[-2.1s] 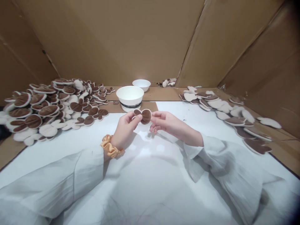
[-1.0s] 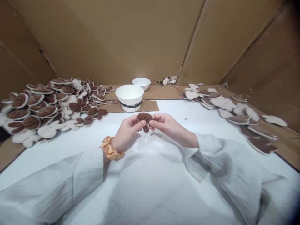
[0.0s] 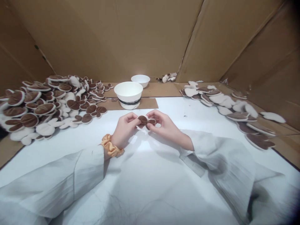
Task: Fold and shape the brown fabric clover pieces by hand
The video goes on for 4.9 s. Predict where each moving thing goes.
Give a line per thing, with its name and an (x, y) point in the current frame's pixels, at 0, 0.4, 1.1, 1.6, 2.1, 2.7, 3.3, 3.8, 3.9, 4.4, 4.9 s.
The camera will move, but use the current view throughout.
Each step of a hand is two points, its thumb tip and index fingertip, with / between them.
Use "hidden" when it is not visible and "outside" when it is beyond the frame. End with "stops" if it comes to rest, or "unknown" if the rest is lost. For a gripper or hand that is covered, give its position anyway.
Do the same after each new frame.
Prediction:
left hand: (142, 121)/(142, 122) (142, 121)/(142, 123) (145, 122)/(144, 118) (144, 121)/(143, 120) (147, 123)/(142, 120) (147, 122)/(143, 121) (148, 124)/(144, 128) (144, 122)/(141, 128) (144, 122)/(141, 128) (144, 121)/(142, 128) (143, 120)/(142, 124)
right hand: (149, 125)/(146, 120) (147, 124)/(149, 117) (149, 121)/(151, 118) (148, 122)/(151, 120) (148, 125)/(152, 123) (145, 126)/(150, 124) (145, 125)/(152, 126) (147, 120)/(149, 123) (149, 117)/(150, 121) (150, 115)/(152, 121) (147, 123)/(149, 122)

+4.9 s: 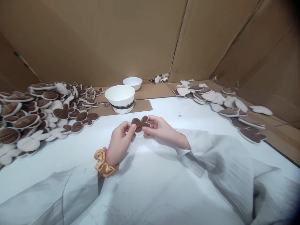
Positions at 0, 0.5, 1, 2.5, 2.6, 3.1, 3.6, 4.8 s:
brown fabric bunny-shaped piece with white edge: (140, 124) (142, 128) (141, 131) (140, 129) (141, 126) (140, 128) (141, 129) (143, 125)
left hand: (137, 124)/(136, 128) (138, 130)/(140, 127) (136, 130)/(137, 135) (141, 128)/(139, 120) (142, 129)/(139, 122) (142, 130)/(143, 129) (143, 133)/(141, 132) (140, 128)/(139, 126)
right hand: (140, 127)/(143, 125) (143, 130)/(143, 132) (143, 132)/(142, 135) (143, 128)/(144, 124) (143, 129)/(145, 124) (143, 132)/(146, 127) (141, 132)/(145, 130) (144, 130)/(145, 126)

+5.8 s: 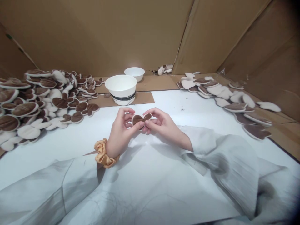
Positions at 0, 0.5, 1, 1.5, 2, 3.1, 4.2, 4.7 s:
brown fabric bunny-shaped piece with white edge: (141, 119) (142, 122) (144, 123) (141, 122) (141, 122) (144, 119) (144, 118) (85, 103)
left hand: (143, 123)/(135, 114) (144, 121)/(143, 117) (145, 124)/(146, 119) (143, 120)/(141, 117) (143, 120)/(141, 116) (141, 120)/(136, 110) (140, 120)/(134, 113) (88, 107)/(75, 95)
right hand: (144, 121)/(146, 117) (145, 118)/(147, 118) (147, 115)/(149, 120) (142, 124)/(147, 125) (140, 127)/(142, 127) (144, 123)/(146, 115) (146, 127)/(150, 114) (148, 121)/(149, 117)

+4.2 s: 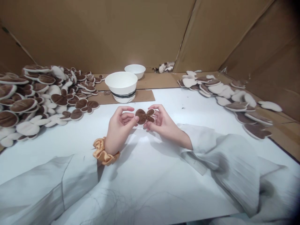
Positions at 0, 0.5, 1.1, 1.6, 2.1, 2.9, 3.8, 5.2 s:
brown fabric bunny-shaped piece with white edge: (144, 116) (85, 100) (27, 101) (1, 102) (2, 99) (6, 101) hidden hidden
left hand: (140, 118)/(134, 111) (88, 104)/(75, 92) (37, 103)/(13, 94) (12, 104)/outside (16, 103)/outside (17, 102)/(12, 95) unknown
right hand: (146, 125)/(150, 112) (149, 119)/(149, 115) (147, 121)/(150, 119) (148, 123)/(149, 121) (147, 124)/(148, 122) (146, 123)/(147, 122) (148, 119)/(148, 117) (168, 103)/(166, 102)

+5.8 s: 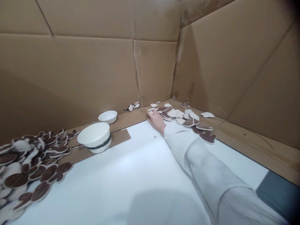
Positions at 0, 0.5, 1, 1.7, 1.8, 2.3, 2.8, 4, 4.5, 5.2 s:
brown and white fabric bunny-shaped piece: (151, 113) (152, 112) (132, 127) (126, 167) (126, 169) (127, 170) (126, 169) (129, 166) stops
right hand: (150, 119)/(148, 113) (153, 116)/(151, 115) (138, 127)/(133, 120) (134, 166)/(129, 167) (133, 167)/(128, 168) (133, 166)/(126, 170) (129, 165)/(127, 173) (133, 165)/(134, 169) (134, 166)/(132, 171) (133, 163)/(132, 171)

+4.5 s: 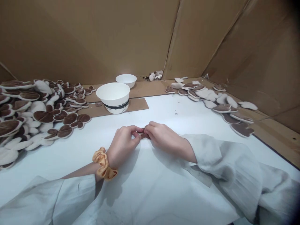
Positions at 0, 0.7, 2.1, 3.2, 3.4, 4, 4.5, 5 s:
brown and white fabric bunny-shaped piece: (144, 134) (145, 134) (149, 132) (152, 130) stops
left hand: (139, 136)/(144, 132) (139, 136)/(144, 132) (146, 135)/(146, 132) (148, 130)/(150, 132) stops
right hand: (149, 134)/(146, 137) (149, 131)/(147, 138) (158, 128)/(157, 135) (151, 134)/(151, 131) (153, 133)/(153, 133) (154, 133)/(155, 134) (154, 132)/(155, 134) (155, 130)/(156, 135)

